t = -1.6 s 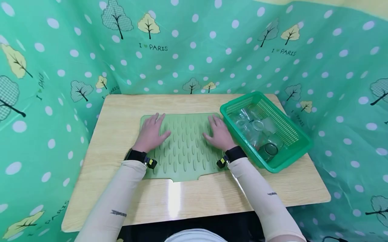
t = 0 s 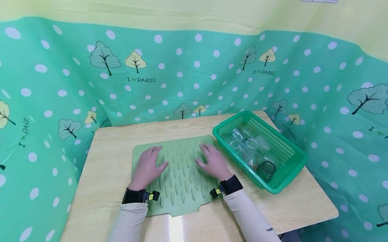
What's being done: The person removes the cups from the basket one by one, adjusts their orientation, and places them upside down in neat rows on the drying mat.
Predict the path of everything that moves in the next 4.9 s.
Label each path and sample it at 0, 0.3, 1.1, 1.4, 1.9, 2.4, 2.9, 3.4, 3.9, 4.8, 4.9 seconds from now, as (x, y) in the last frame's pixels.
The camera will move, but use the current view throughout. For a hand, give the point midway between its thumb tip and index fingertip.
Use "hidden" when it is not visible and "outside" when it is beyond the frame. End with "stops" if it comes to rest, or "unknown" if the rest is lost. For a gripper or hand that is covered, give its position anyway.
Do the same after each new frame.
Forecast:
clear glass cup: (241, 148) (241, 148) (241, 148) (240, 146) (240, 139) (218, 144) (191, 163) (181, 169) (160, 158) (149, 153) (150, 152)
left hand: (161, 155) (162, 156) (155, 156) (155, 156) (156, 154) (172, 153) (185, 164) (181, 169) (160, 157) (148, 153) (148, 152)
right hand: (196, 153) (199, 155) (238, 144) (235, 147) (239, 139) (217, 144) (190, 164) (187, 171) (212, 171) stops

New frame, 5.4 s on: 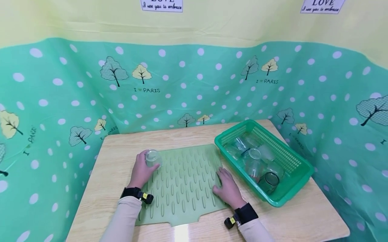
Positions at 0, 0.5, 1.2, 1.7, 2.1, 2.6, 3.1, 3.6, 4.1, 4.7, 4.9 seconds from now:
left hand: (150, 158) (150, 159) (149, 159) (148, 155) (162, 156) (168, 163) (165, 163) (163, 164) (162, 168) (162, 172) (162, 172)
right hand: (214, 180) (214, 179) (219, 172) (233, 149) (230, 146) (230, 152) (230, 150) (230, 149) (233, 152) stops

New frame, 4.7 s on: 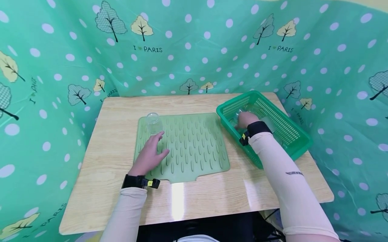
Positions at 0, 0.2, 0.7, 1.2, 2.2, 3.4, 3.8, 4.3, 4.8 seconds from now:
green-tinted glass cup: (236, 122) (236, 121) (236, 121) (237, 120) (239, 113) (225, 109) (201, 124) (187, 131) (184, 130)
left hand: (163, 141) (162, 141) (164, 139) (166, 138) (167, 136) (174, 130) (177, 125) (186, 128) (183, 128)
right hand: (236, 128) (236, 128) (236, 128) (236, 128) (239, 112) (227, 110) (203, 125) (191, 133) (196, 143)

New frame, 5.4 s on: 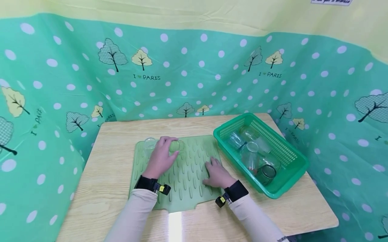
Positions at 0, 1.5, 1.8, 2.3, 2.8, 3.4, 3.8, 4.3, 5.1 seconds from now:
left hand: (175, 146) (179, 141) (179, 141) (180, 139) (180, 138) stops
right hand: (202, 173) (200, 172) (200, 172) (201, 172) (201, 172) (201, 172) (202, 171) (224, 138) (235, 135)

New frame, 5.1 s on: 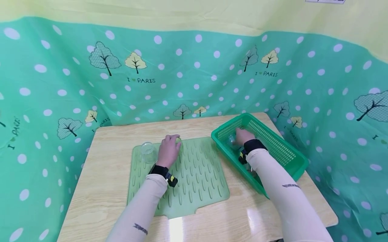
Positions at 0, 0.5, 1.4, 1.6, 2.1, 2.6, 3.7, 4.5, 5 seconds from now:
left hand: (177, 139) (175, 137) (168, 157) (167, 159) (177, 155) (169, 153) (161, 148) (161, 150) (159, 155)

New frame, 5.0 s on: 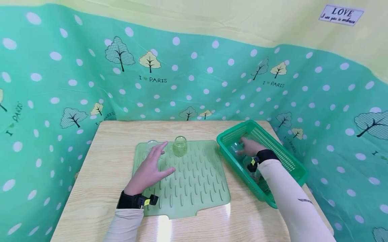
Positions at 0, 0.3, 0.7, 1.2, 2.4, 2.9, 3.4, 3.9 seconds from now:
blue-gray glass cup: (237, 149) (244, 134) (230, 138) (209, 152) (200, 165) (200, 166) (202, 167) (204, 169)
left hand: (169, 156) (170, 157) (177, 154) (191, 158) (200, 167) (200, 170) (202, 167) (205, 169)
right hand: (237, 146) (242, 133) (228, 138) (211, 144) (195, 156) (196, 157) (228, 152) (231, 158)

